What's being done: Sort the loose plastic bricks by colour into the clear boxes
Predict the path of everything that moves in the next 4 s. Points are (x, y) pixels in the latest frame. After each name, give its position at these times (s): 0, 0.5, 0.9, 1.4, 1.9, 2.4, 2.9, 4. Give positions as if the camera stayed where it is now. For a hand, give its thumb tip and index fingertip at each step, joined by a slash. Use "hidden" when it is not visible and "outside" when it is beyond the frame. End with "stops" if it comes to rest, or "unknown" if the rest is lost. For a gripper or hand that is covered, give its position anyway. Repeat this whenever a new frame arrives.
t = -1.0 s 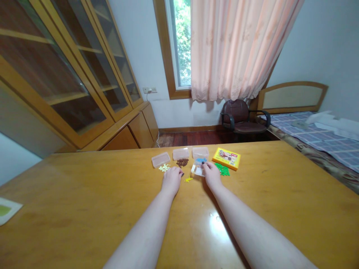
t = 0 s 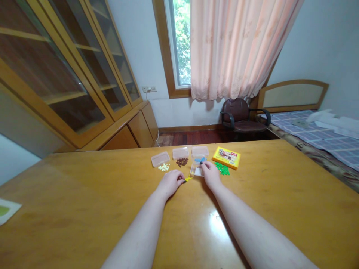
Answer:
left hand: (184, 180)/(184, 180) (183, 172)/(184, 172) (187, 179)/(188, 179) (187, 181)/(188, 181) (184, 171)/(186, 172) (185, 181)/(187, 181) (184, 172)/(186, 173) (192, 180)/(192, 179)

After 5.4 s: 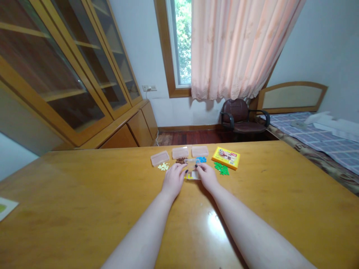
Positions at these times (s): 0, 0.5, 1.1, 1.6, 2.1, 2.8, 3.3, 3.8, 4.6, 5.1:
small clear plastic box: (192, 172) (197, 168) (197, 169) (197, 169) (196, 169) (190, 171) (190, 171) (189, 172) (136, 172) (141, 165)
left hand: (184, 171)/(186, 166) (181, 175)/(186, 173) (180, 173)/(180, 174) (186, 177)/(186, 174) (182, 172)/(182, 172) (189, 176)/(181, 158) (189, 177)/(180, 158) (187, 171)/(188, 178) (132, 172)/(123, 177) (150, 171)/(140, 162)
right hand: (197, 166)/(195, 168) (203, 163)/(200, 166) (201, 164)/(199, 165) (201, 164)/(198, 166) (200, 164)/(198, 166) (195, 169)/(191, 163) (192, 167)/(190, 163) (190, 171)/(191, 166) (195, 166)/(193, 164) (194, 166)/(193, 165)

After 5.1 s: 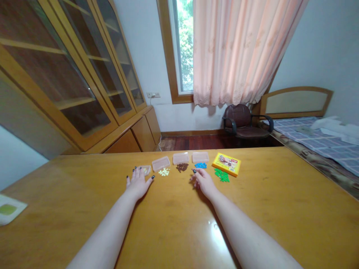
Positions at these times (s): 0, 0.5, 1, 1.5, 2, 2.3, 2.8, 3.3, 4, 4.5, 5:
large clear pinkish plastic box: (161, 163) (163, 161) (192, 169) (191, 170) (194, 173) (194, 173) (194, 175) (195, 174) (193, 174) (200, 169) (203, 167)
pale yellow bricks: (164, 172) (164, 172) (164, 172) (164, 172) (164, 172) (164, 172) (164, 172) (164, 172) (164, 172) (173, 177) (183, 182)
left hand: (152, 176)/(143, 167) (162, 166)/(157, 159) (193, 174)/(194, 165) (190, 178)/(184, 162) (190, 175)/(186, 163) (191, 176)/(186, 163) (196, 177)/(190, 163) (185, 171)/(183, 160) (185, 169)/(184, 160) (175, 172)/(172, 164) (197, 201)/(190, 185)
right hand: (195, 172)/(193, 171) (195, 170)/(194, 171) (197, 171)/(196, 165) (193, 176)/(199, 159) (194, 175)/(199, 169) (195, 176)/(200, 172) (201, 172)/(205, 172) (207, 164)/(203, 166) (202, 166)/(201, 166) (207, 165)/(205, 165) (209, 164)/(206, 165)

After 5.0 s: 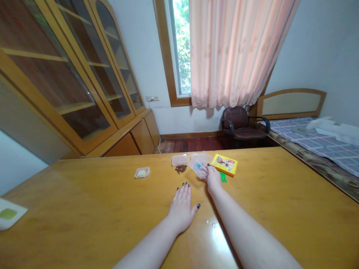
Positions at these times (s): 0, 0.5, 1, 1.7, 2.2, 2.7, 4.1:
large clear pinkish plastic box: (200, 168) (202, 177) stops
pale yellow bricks: (180, 183) (191, 189) stops
left hand: (196, 202)/(189, 186) (188, 179)/(190, 172) (183, 177)/(185, 174) (184, 175)/(185, 175) (183, 182)/(190, 180) (184, 185)/(191, 183) (185, 182)/(185, 182)

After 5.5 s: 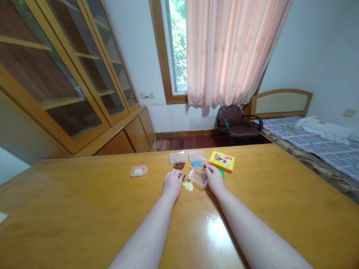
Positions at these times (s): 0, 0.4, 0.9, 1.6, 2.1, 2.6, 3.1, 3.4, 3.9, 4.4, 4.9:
left hand: (182, 177)/(183, 176) (186, 178)/(189, 175) (185, 183)/(191, 182) (187, 181)/(188, 181) (187, 180)/(186, 182) (185, 178)/(186, 178) (186, 180)/(185, 182) (185, 176)/(186, 175) (188, 183)/(194, 181) (186, 181)/(188, 179) (186, 179)/(186, 180)

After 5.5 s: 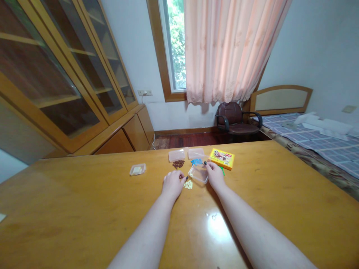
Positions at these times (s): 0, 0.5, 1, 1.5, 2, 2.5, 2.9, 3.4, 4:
left hand: (184, 178)/(183, 178) (182, 178)/(182, 179) (181, 173)/(184, 170) (180, 184)/(181, 183) (183, 175)/(185, 176) (179, 178)/(177, 180) (178, 181)/(179, 181) (183, 175)/(185, 173) (194, 191)/(188, 173)

